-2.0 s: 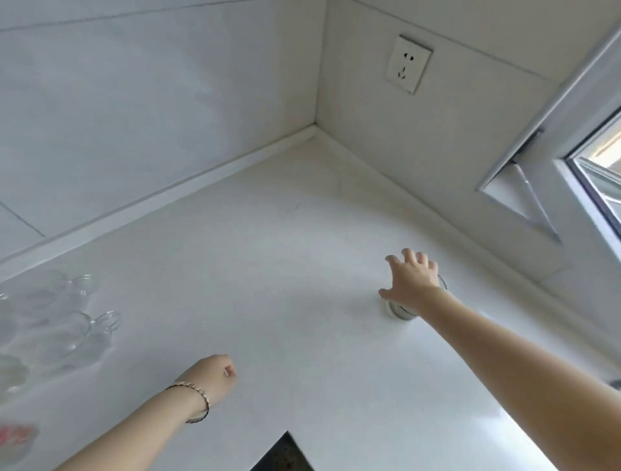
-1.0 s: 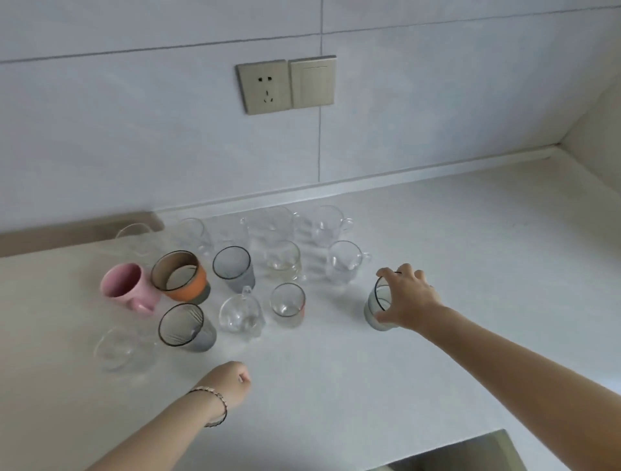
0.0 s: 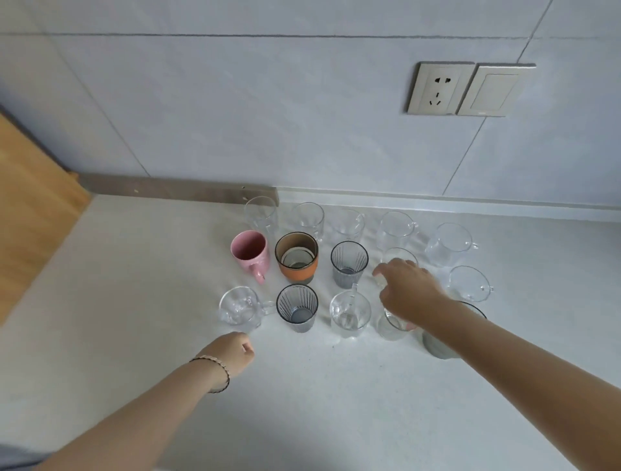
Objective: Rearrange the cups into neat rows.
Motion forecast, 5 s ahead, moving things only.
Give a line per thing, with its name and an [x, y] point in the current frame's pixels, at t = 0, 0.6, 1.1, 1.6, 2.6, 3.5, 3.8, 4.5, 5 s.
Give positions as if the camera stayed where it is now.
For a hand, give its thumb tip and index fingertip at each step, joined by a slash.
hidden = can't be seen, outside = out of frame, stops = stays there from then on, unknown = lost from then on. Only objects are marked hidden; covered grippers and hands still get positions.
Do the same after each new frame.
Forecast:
left hand: [245, 347]/[248, 356] [222, 217]/[233, 195] [252, 224]/[274, 203] [265, 225]/[267, 201] [354, 237]/[355, 212] [355, 234]/[360, 210] [367, 208]/[367, 203] [334, 224]/[336, 222] [245, 241]/[249, 229]
right hand: [388, 284]/[373, 268] [295, 216]/[309, 202] [292, 229]/[301, 200] [295, 231]/[295, 195] [388, 244]/[384, 206] [398, 238]/[404, 200] [447, 246]/[462, 209] [432, 245]/[456, 212] [310, 250]/[317, 223]

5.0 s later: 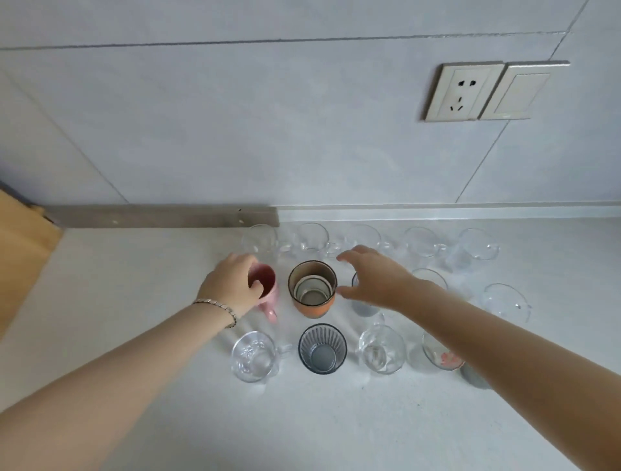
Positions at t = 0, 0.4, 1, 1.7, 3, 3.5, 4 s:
pink ceramic mug: [262, 285] [260, 287] [256, 283] [244, 284] stops
ribbed grey glass: [364, 296] [364, 296] [364, 296] [364, 296] [360, 284] stops
left hand: [256, 281]/[258, 265] [249, 306]/[273, 265] [269, 289]/[257, 271] [289, 277]/[286, 242] [337, 298]/[308, 259] [326, 294]/[303, 260] [328, 296]/[305, 254]
right hand: [334, 287]/[336, 252] [290, 308]/[309, 256] [291, 304]/[315, 261] [382, 287]/[385, 261] [355, 303]/[370, 251] [351, 299]/[365, 257] [348, 305]/[372, 253]

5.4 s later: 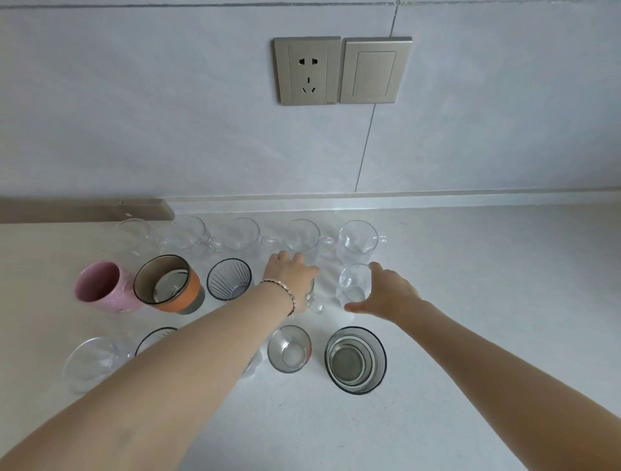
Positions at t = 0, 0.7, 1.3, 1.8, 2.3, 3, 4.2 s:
ribbed grey glass: [157, 342] [157, 342] [157, 342] [165, 352] [157, 342] stops
patterned clear glass mug: [95, 364] [95, 364] [108, 360] [122, 353] [105, 338] [86, 343] [86, 343]
faceted clear glass mug: [250, 363] [250, 363] [250, 363] [250, 363] [250, 363] [233, 350] [223, 341]
left hand: [302, 300]/[310, 272] [320, 292]/[300, 264] [93, 382]/[98, 326] [98, 380]/[103, 325] [81, 365]/[90, 310] [223, 371]/[213, 317] [200, 361]/[238, 313]
right hand: [343, 304]/[370, 269] [342, 305]/[372, 264] [163, 367]/[173, 320] [141, 379]/[166, 318] [119, 366]/[164, 310] [257, 385]/[268, 315] [269, 362]/[294, 289]

